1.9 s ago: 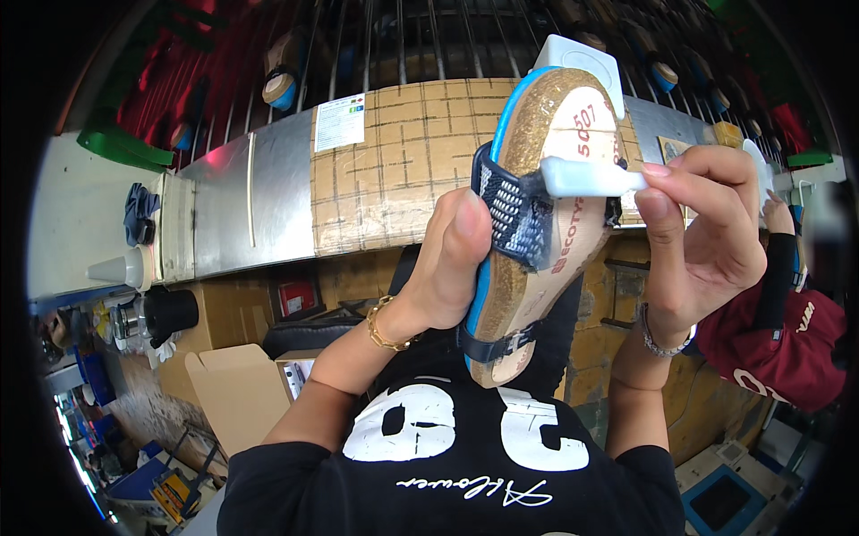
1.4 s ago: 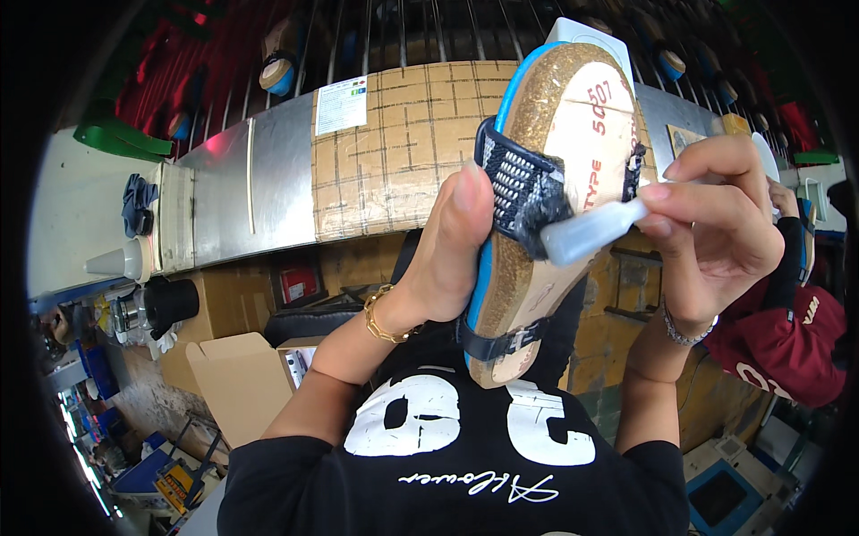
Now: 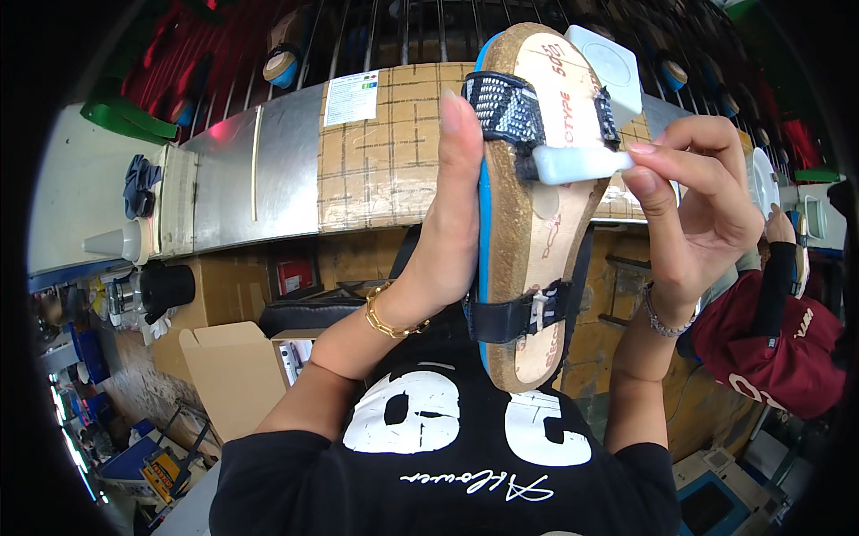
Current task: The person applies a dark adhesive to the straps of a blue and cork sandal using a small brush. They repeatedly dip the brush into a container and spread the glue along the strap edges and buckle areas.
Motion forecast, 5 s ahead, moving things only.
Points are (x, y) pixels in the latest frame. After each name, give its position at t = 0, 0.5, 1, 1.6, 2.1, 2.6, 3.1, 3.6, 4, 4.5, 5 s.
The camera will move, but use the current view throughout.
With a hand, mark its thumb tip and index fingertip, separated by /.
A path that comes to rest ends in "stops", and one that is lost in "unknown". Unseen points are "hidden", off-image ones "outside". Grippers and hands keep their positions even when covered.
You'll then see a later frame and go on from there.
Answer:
blue and cork sandal with dark straps: (537, 204) (519, 208) (508, 201) (488, 193) (428, 158) (400, 145) (408, 136) (445, 162) (469, 175) (487, 189) (450, 148)
small white brush with dark bristles: (604, 162) (583, 216) (574, 252) (563, 281) (555, 234) (554, 248) (548, 264) (529, 296) (531, 275) (541, 268) (539, 265)
left hand: (427, 85)/(565, 108) (377, 87)/(554, 92) (366, 80)/(534, 87) (324, 108)/(476, 67) (276, 116)/(397, 44) (247, 140)/(320, 51) (286, 113)/(308, 64) (342, 72)/(460, 67) (397, 60)/(502, 76) (432, 61)/(526, 87) (342, 47)/(465, 42)
right hand: (622, 170)/(631, 143) (608, 216)/(611, 192) (601, 253)/(601, 219) (593, 294)/(588, 254) (571, 224)/(572, 201) (568, 260)/(579, 231) (569, 273)/(567, 252) (547, 290)/(545, 269) (544, 286)/(547, 260) (552, 276)/(552, 254) (551, 289)/(552, 261)

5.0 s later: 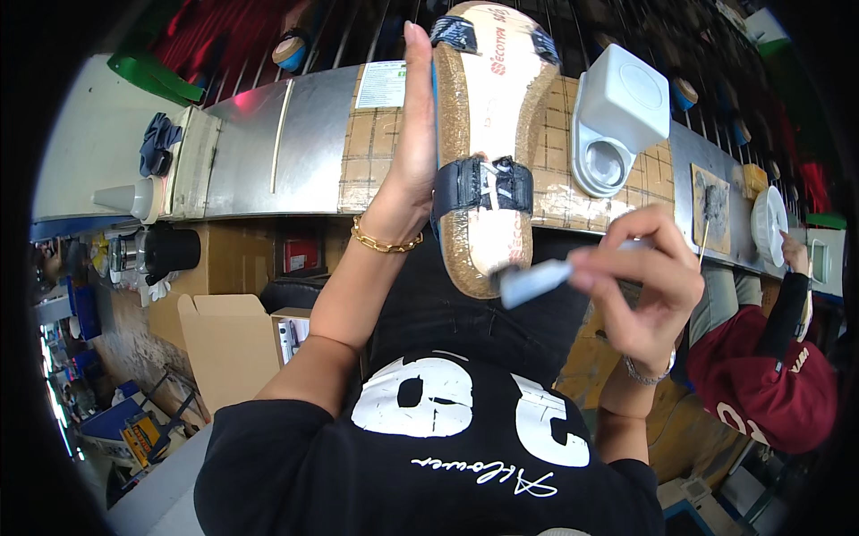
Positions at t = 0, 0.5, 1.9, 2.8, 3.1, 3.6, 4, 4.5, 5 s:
blue and cork sandal with dark straps: (489, 145) (483, 140) (456, 15) stops
blue and cork sandal with dark straps: hidden hidden (612, 29) outside (468, 157) (429, 149) (449, 199) (575, 227) (592, 240)
small white brush with dark bristles: (564, 271) (549, 308) (674, 197) (669, 198) (639, 182) (635, 178) (636, 192) (651, 228) (696, 204)
left hand: (402, 28)/(517, 45) (387, 32)/(508, 48) outside/(540, 2) outside (488, 188)/(528, 115) (500, 249)/(380, 28) (528, 195)/(441, 88) (583, 219)/(554, 133) (581, 250)/(568, 142)
right hand: (571, 296)/(578, 269) (572, 299)/(573, 276) (677, 214)/(653, 177) (667, 211)/(662, 192) (648, 195)/(651, 180) (643, 190)/(648, 182) (649, 195)/(644, 197) (662, 236)/(680, 218) (703, 215)/(724, 200)

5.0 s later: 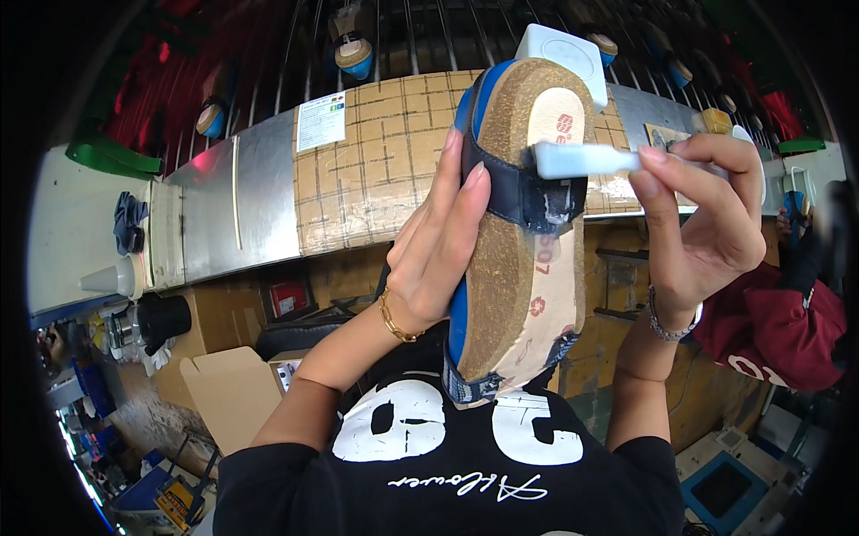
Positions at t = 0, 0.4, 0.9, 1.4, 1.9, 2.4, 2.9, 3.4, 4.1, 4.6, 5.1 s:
blue and cork sandal with dark straps: (518, 230) (522, 232) (520, 233) (492, 207) (511, 213) (509, 215) (490, 209) (486, 215) (512, 233) (461, 184) (469, 182)
small white brush with dark bristles: (615, 161) (615, 182) (613, 235) (584, 198) (614, 150) (608, 202) (590, 257) (566, 307) (592, 313) (557, 225) (556, 203)
left hand: (510, 244)/(455, 141) (472, 218)/(426, 133) (456, 169)/(463, 127) (448, 172)/(443, 115) (467, 188)/(452, 124) (497, 207)/(482, 136) (490, 187)/(449, 115) (470, 164)/(403, 102) (514, 194)/(445, 94) (456, 145)/(378, 81) (466, 141)/(382, 70)
right hand: (630, 170)/(645, 145) (634, 190)/(646, 161) (636, 238)/(638, 203) (614, 207)/(618, 175) (638, 166)/(650, 133) (633, 210)/(638, 176) (604, 259)/(616, 221) (586, 305)/(599, 284) (604, 276)/(597, 242) (578, 221)/(579, 197) (580, 217)/(591, 186)

